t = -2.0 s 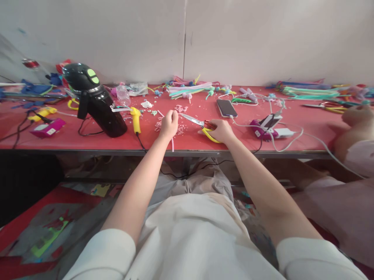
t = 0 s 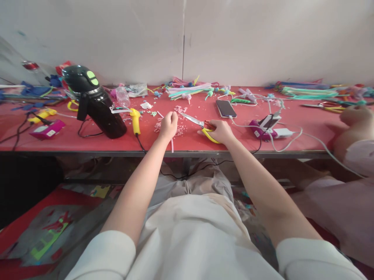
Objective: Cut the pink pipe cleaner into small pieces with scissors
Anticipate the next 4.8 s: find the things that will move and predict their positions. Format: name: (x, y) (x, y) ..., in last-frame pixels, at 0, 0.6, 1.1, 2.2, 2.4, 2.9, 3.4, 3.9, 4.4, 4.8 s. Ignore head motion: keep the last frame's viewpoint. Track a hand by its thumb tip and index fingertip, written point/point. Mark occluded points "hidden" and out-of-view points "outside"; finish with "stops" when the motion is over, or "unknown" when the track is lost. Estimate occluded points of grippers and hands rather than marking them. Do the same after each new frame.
yellow-handled scissors: (204, 124) (204, 125) (204, 124) (205, 122) (209, 120) (208, 120) (209, 120) (198, 112) stops
pink pipe cleaner: (172, 141) (172, 140) (172, 140) (169, 132) (169, 132) (167, 133) (168, 132) (171, 138) (172, 142) (172, 142)
left hand: (178, 111)/(177, 118) (178, 109)/(173, 121) (177, 109)/(174, 120) (169, 115)/(165, 114) (179, 110)/(176, 107) (182, 108)/(179, 105) (181, 104)/(179, 103) (183, 117)/(182, 117) (183, 120)/(182, 120) (183, 120)/(181, 121)
right hand: (198, 131)/(212, 131) (196, 132)/(212, 132) (197, 132)/(212, 131) (200, 130)/(211, 131) (203, 125)/(212, 129) (201, 125)/(213, 128) (201, 126)/(214, 128) (189, 117)/(190, 117) (186, 115)/(186, 116) (186, 115)/(186, 114)

